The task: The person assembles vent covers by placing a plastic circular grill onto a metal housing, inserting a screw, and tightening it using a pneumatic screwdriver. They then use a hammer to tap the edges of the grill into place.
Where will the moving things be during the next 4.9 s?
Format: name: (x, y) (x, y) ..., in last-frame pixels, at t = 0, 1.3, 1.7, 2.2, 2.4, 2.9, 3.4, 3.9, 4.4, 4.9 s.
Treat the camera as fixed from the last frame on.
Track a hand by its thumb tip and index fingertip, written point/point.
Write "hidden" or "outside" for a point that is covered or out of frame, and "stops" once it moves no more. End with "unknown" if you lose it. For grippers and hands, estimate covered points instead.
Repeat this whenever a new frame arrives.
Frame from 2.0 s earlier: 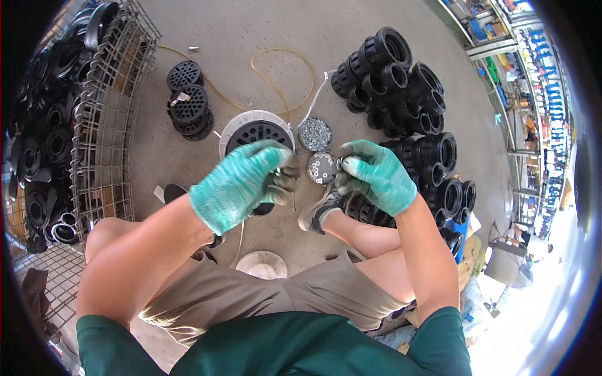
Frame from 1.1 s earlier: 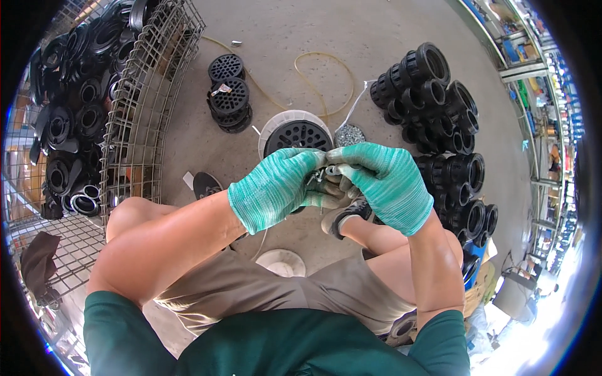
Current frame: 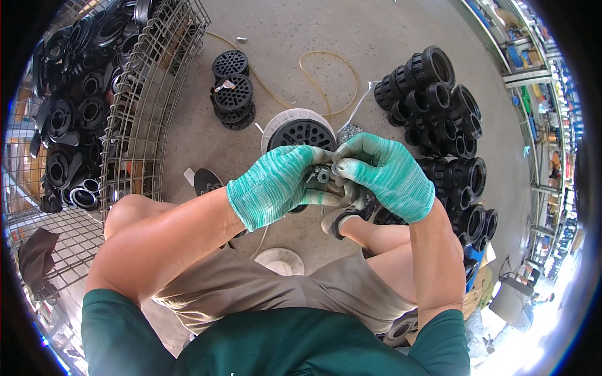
handful of screws and washers: (321, 175) (322, 174) (313, 175) (318, 174) (320, 174) (313, 178) (305, 180) hidden hidden hidden
silver screw with washer: hidden hidden hidden hidden (331, 151) (337, 156) (328, 163) (336, 165) (320, 156) (284, 124)
left hand: (326, 153)/(343, 162) (314, 140)/(336, 158) (316, 139)/(340, 160) (308, 134)/(334, 153) (314, 144)/(332, 153) (324, 158)/(330, 151) (319, 159)/(324, 157) (329, 164)/(331, 161) (313, 152)/(316, 153) (276, 121)/(282, 127)
right hand: (344, 163)/(337, 160) (352, 165)/(350, 151) (328, 186)/(326, 165) (314, 193)/(311, 171) (333, 160)/(333, 147) (348, 158)/(341, 143) (343, 167)/(333, 156) (339, 169)/(334, 150) (347, 140)/(337, 134) (330, 173)/(333, 170)

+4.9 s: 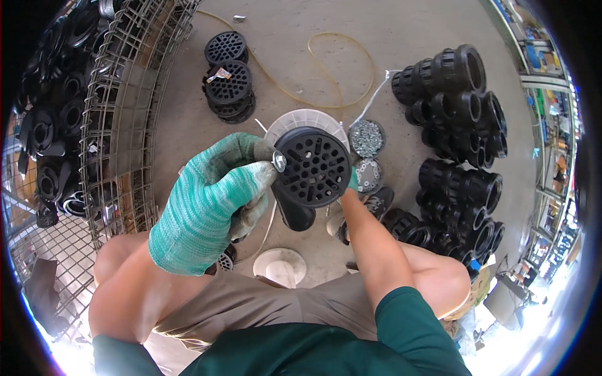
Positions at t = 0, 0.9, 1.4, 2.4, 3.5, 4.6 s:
pneumatic screwdriver: hidden (489, 167) (465, 134) (436, 116) (381, 134) (439, 107)
silver screw with washer: (279, 162) (308, 175) (300, 164) (305, 133) (309, 136) (310, 141)
left hand: (267, 164)/(276, 162) (303, 188)/(301, 172) (295, 174)/(294, 162) (298, 138)/(298, 125) (299, 149)/(299, 134) (284, 112)/(297, 110)
right hand: (328, 164)/(331, 161) (540, 133)/(531, 106) (499, 106)/(492, 87) (448, 93)/(443, 78) (331, 145)/(343, 104) (384, 121)/(391, 91)

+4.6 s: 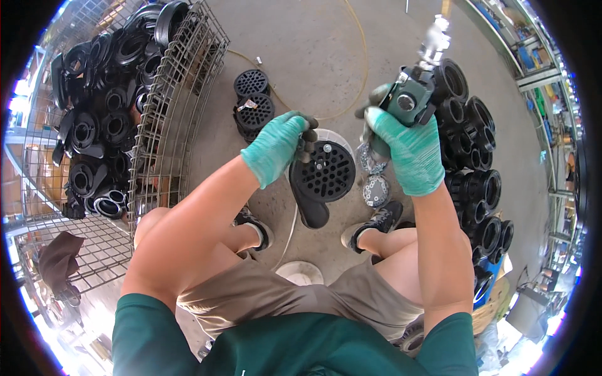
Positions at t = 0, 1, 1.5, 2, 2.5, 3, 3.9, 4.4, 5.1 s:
pneumatic screwdriver: (406, 102) (376, 124) (373, 127) (374, 132) (377, 130) (384, 125) (393, 125) (392, 127) (384, 129)
handful of screws and washers: hidden (326, 158) (332, 157) (331, 157) (330, 157) (329, 157) (333, 147) hidden hidden
silver screw with washer: hidden hidden hidden (343, 148) (348, 146) (351, 144) (355, 140) (354, 146) (348, 148)
left hand: (307, 126)/(317, 125) (331, 140)/(339, 135) (336, 145)/(344, 137) (336, 142)/(346, 139) (341, 145)/(347, 141) (339, 156)/(345, 138) (342, 148)/(347, 143) (334, 143)/(339, 146) (343, 149)/(341, 144)
right hand: (370, 117)/(373, 98) (355, 149)/(357, 125) (354, 153)/(355, 127) (353, 155)/(354, 126) (351, 154)/(357, 134) (359, 144)/(365, 136) (366, 140)/(370, 136) (363, 147)/(368, 137) (359, 150)/(362, 137)

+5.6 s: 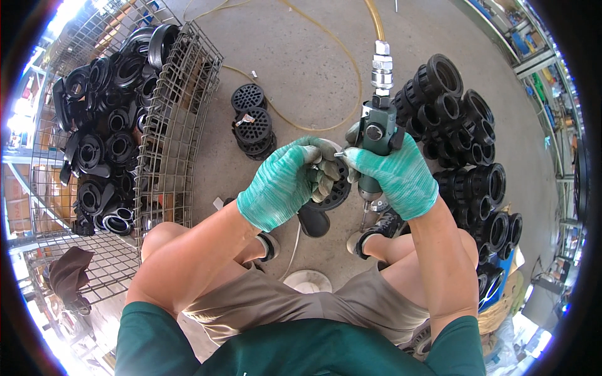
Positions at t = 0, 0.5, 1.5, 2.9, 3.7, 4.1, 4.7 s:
pneumatic screwdriver: (377, 131) (377, 131) (368, 134) (432, 130) (424, 133) (406, 139) (395, 155)
silver screw with washer: (340, 154) (339, 154) (330, 147) (329, 174) (332, 183) (337, 188) (338, 189)
left hand: (312, 144)/(333, 149) (326, 156)/(337, 147) (323, 158)/(333, 147) (321, 180)/(323, 171) (327, 193)/(324, 187) (335, 192)/(331, 183) (335, 194)/(333, 184)
right hand: (349, 152)/(349, 143) (349, 152)/(350, 144) (339, 147)/(344, 144) (441, 100)/(440, 99) (428, 105)/(424, 102) (388, 135)/(390, 117) (364, 166)/(368, 140)

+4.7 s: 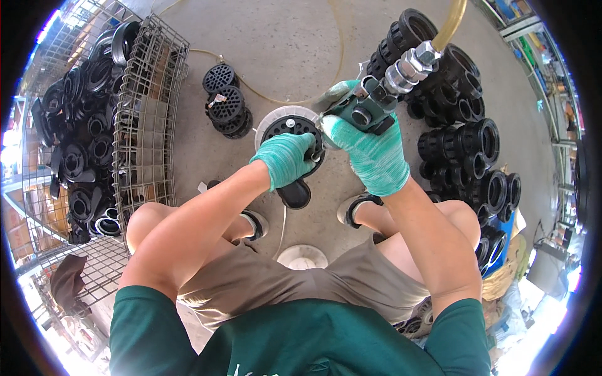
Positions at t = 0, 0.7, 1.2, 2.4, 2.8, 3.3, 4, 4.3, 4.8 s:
pneumatic screwdriver: (362, 106) (338, 146) (351, 93) (335, 102) (336, 105) (350, 104) (387, 70) (379, 69) (374, 71)
silver screw with washer: hidden hidden hidden hidden (301, 117) (291, 125) (267, 124) (265, 127) (266, 130)
left hand: (313, 162)/(310, 151) (316, 164)/(314, 149) (286, 117)/(302, 111) (291, 114)/(298, 95) (293, 116)/(299, 104) (284, 128)/(289, 120) (260, 127)/(265, 121) (258, 130)/(266, 127) (257, 130)/(266, 129)
right hand: (328, 122)/(329, 94) (304, 162)/(299, 145) (326, 120)/(326, 100) (306, 123)/(312, 107) (306, 119)/(311, 108) (326, 115)/(326, 94) (403, 31)/(387, 34) (392, 29)/(376, 34) (387, 33)/(373, 37)

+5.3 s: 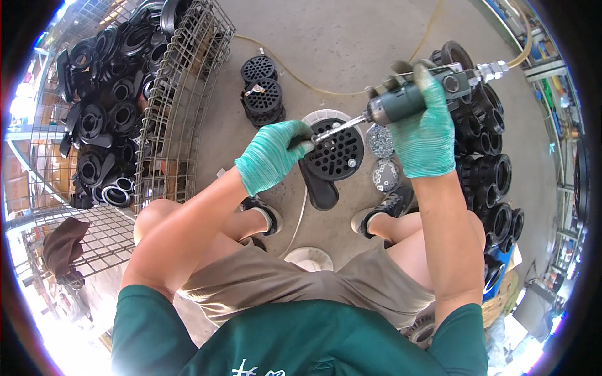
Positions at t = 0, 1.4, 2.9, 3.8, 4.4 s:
pneumatic screwdriver: (408, 101) (332, 148) (382, 89) (372, 94) (369, 91)
silver screw with washer: (313, 140) hidden (328, 144) stops
left hand: (309, 147)/(311, 137) (324, 166)/(336, 133) (315, 159)/(317, 148) stops
right hand: (423, 70)/(417, 65) (302, 164)/(302, 141) (352, 90)/(354, 73) (341, 102)/(345, 86) (339, 102)/(340, 85)

